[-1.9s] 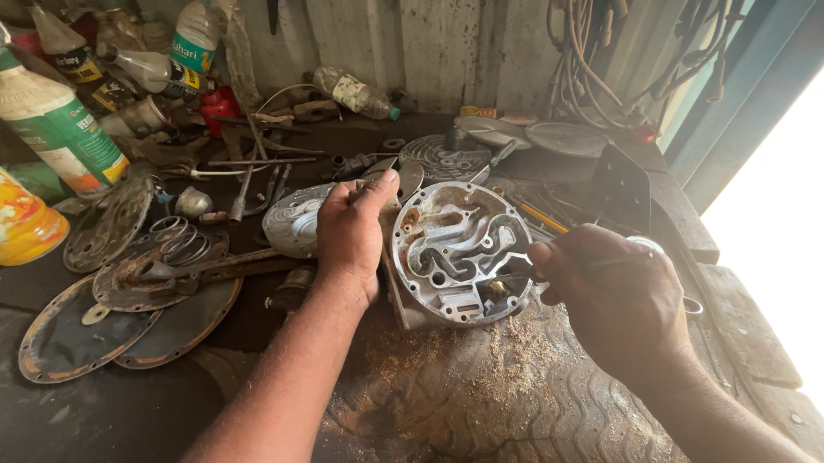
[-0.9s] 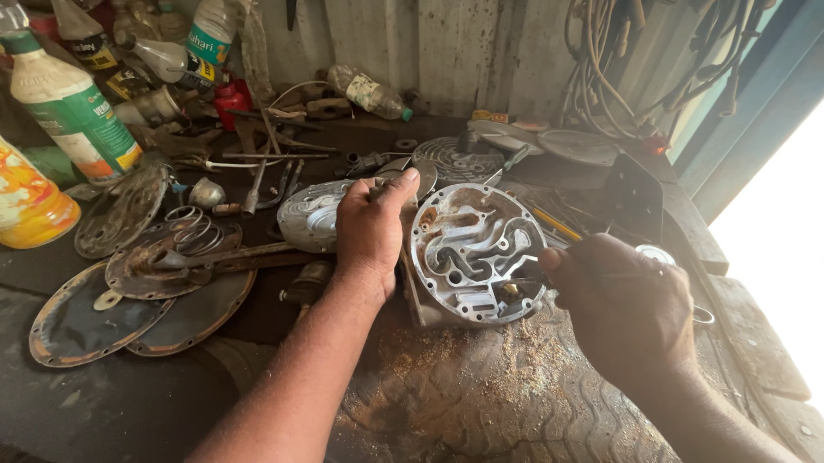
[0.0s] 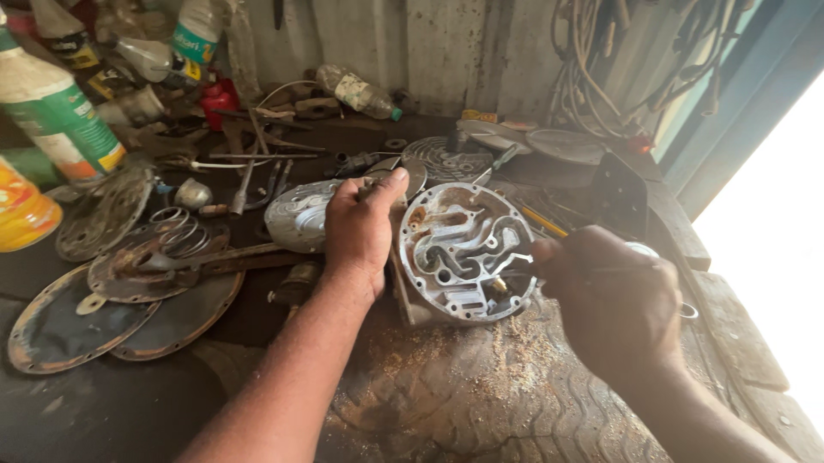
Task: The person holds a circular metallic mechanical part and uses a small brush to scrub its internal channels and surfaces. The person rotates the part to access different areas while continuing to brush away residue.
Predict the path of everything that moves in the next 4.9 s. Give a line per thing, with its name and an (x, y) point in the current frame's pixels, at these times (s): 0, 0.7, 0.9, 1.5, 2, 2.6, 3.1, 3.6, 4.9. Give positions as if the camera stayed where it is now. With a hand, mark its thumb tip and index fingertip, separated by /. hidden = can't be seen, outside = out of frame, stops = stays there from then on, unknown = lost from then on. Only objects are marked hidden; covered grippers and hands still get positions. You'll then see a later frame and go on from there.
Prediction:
round metal housing with channels: (466, 252) (465, 252) (466, 252) (466, 252) (466, 251) (480, 256) (471, 256) (477, 265) (480, 311)
small thin-handled brush: (590, 270) (584, 270) (571, 273) (605, 268) (574, 262) (579, 258) (549, 277) (644, 263) (625, 271)
left hand: (399, 174)/(391, 184) (400, 173)/(390, 189) (401, 173)/(391, 187) (398, 174)/(389, 181) (401, 178)/(393, 188) (416, 169)/(403, 176) (411, 169)/(410, 177) (409, 170)/(407, 186) (439, 198)/(471, 215)
right hand: (537, 248)/(559, 273) (537, 242)/(549, 271) (528, 250)/(547, 280) (551, 234)/(550, 265) (542, 248)/(544, 266) (552, 236)/(575, 265) (509, 254)/(536, 279) (581, 246)/(571, 245) (561, 239)/(576, 250)

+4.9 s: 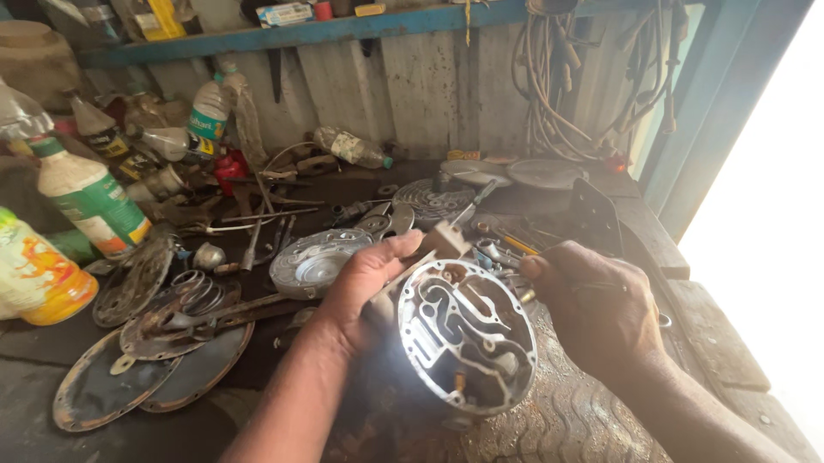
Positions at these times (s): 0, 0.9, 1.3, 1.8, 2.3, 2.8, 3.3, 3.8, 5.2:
round metal housing with channels: (462, 333) (486, 316) (455, 310) (418, 302) (421, 309) stops
small thin-handled brush: (586, 284) (575, 272) (605, 264) (546, 286) (526, 304) (533, 296) (527, 304) (537, 300) (525, 302)
left hand: (413, 234)/(449, 246) (452, 270)/(452, 224) (428, 262)/(451, 222) (390, 228)/(428, 208) (407, 249)/(447, 218) (398, 255)/(442, 212) (400, 252)/(439, 209) (395, 251)/(435, 214) (401, 248)/(439, 211)
right hand: (524, 260)/(543, 269) (540, 269)/(558, 291) (558, 267)/(569, 291) (503, 304)/(508, 298) (489, 317)/(496, 308) (489, 306)/(506, 301) (498, 313)/(504, 316) (500, 307)/(514, 316) (489, 313)/(504, 316)

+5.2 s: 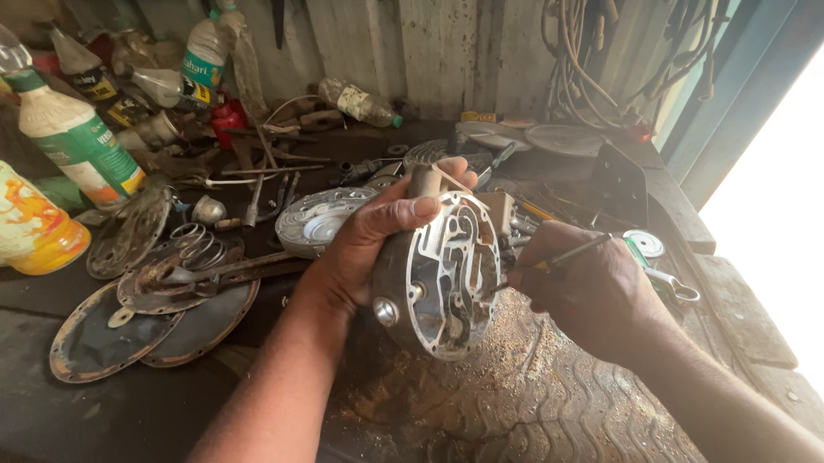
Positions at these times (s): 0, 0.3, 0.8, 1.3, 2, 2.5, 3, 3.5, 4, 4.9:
round metal housing with channels: (443, 273) (446, 272) (459, 262) (467, 258) (469, 256) (466, 257) (469, 256) (465, 260) (470, 258) (462, 247)
small thin-handled brush: (546, 266) (547, 261) (551, 254) (565, 225) (551, 234) (556, 234) (545, 249) (536, 262) (532, 268) (564, 249)
left hand: (425, 199)/(459, 164) (433, 202)/(468, 166) (450, 199)/(487, 174) (458, 206)/(484, 176) (454, 192)/(496, 206) (443, 183)/(490, 203) (447, 182)/(495, 206) (442, 201)/(495, 179) (442, 189)/(493, 187) (423, 179)/(482, 188)
right hand: (507, 277)/(522, 281) (519, 263)/(518, 276) (521, 250)/(515, 256) (528, 245)/(540, 251) (519, 246)/(521, 257) (519, 251)/(520, 256) (519, 269)/(525, 281) (518, 276)/(514, 280) (515, 280)/(519, 282) (527, 269)/(537, 277)

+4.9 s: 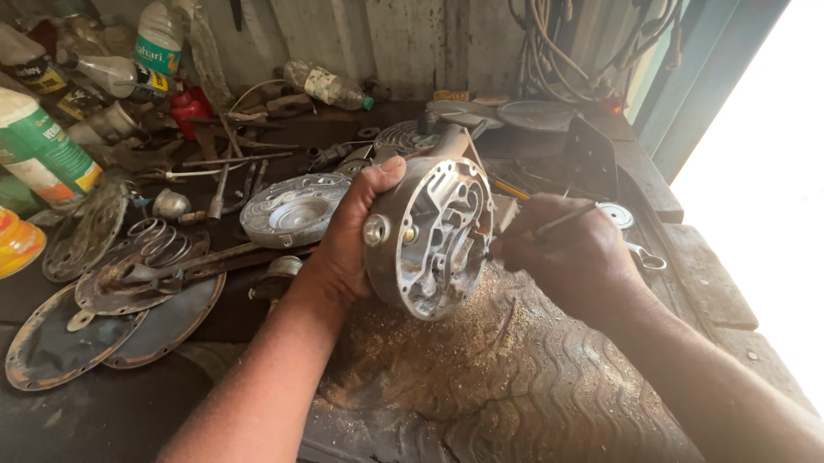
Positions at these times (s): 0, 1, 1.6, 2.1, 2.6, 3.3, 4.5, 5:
small thin-handled brush: (536, 231) (537, 222) (539, 232) (536, 224) (533, 219) (523, 244) (538, 223) (525, 231)
right hand: (500, 254)/(511, 261) (495, 240)/(501, 254) (484, 244)/(502, 252) (502, 241)/(516, 249) (492, 234)/(512, 248) (486, 248)/(494, 246) (493, 243)/(514, 257) (488, 229)/(514, 262)

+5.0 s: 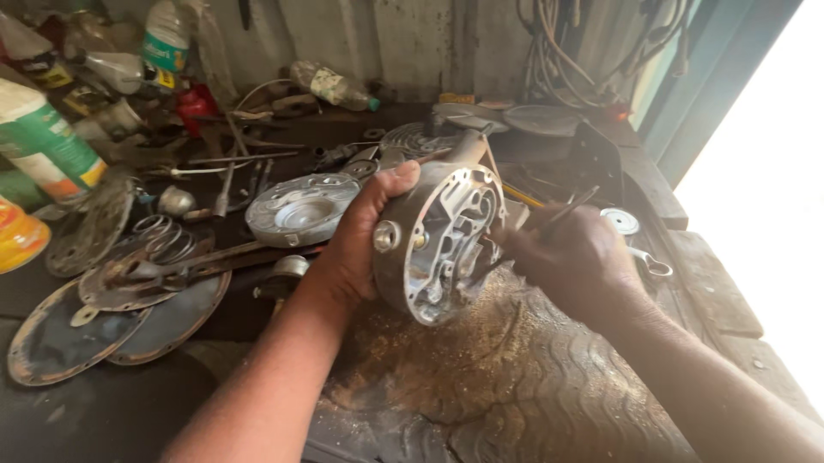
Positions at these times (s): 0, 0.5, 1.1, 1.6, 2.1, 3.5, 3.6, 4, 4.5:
small thin-handled brush: (534, 235) (523, 248) (553, 221) (543, 223) (541, 226) (571, 213) (519, 240) (533, 223) (536, 223)
left hand: (407, 167)/(465, 182) (408, 169)/(466, 169) (405, 172)/(455, 185) (406, 165)/(461, 181) (388, 164)/(449, 183) (396, 164)/(467, 184) (387, 166)/(451, 171) (390, 166)/(456, 188) (396, 161)/(462, 182)
right hand: (498, 232)/(523, 267) (482, 250)/(501, 280) (499, 226)/(519, 244) (489, 228)/(498, 236) (495, 229)/(507, 237) (547, 239)/(522, 223) (481, 234)/(492, 247) (513, 242)/(492, 231) (502, 263)/(479, 237)

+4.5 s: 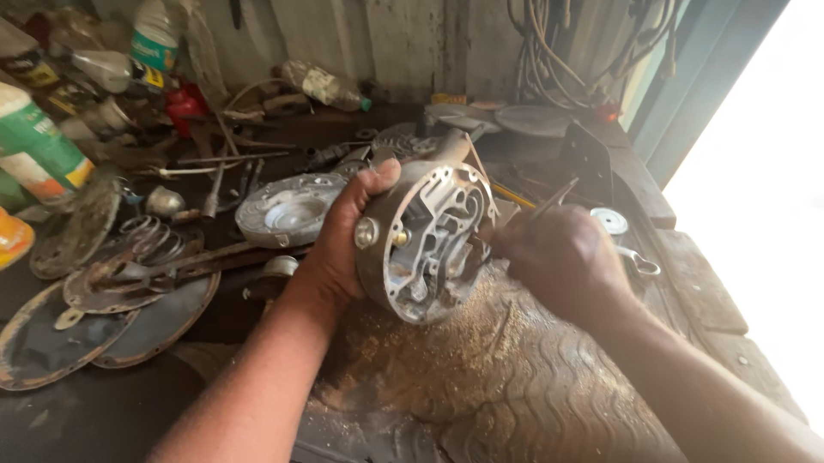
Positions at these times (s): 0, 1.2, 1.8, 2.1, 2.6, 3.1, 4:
round metal housing with channels: (427, 239) (433, 263) (424, 273) (436, 240) (448, 237) (441, 233) (441, 226)
small thin-handled brush: (528, 223) (488, 273) (481, 278) (552, 219) (529, 228) (536, 221) (571, 204)
left hand: (389, 161)/(455, 182) (395, 188)/(451, 177) (447, 242)/(459, 174) (405, 208)/(407, 158) (440, 216)/(434, 160) (421, 204)/(418, 150) (433, 209)/(424, 127)
right hand: (495, 262)/(472, 237) (447, 286)/(452, 272) (448, 291)/(456, 289) (506, 228)/(513, 240) (515, 251)/(485, 247) (504, 238)/(490, 242) (519, 224)/(524, 225)

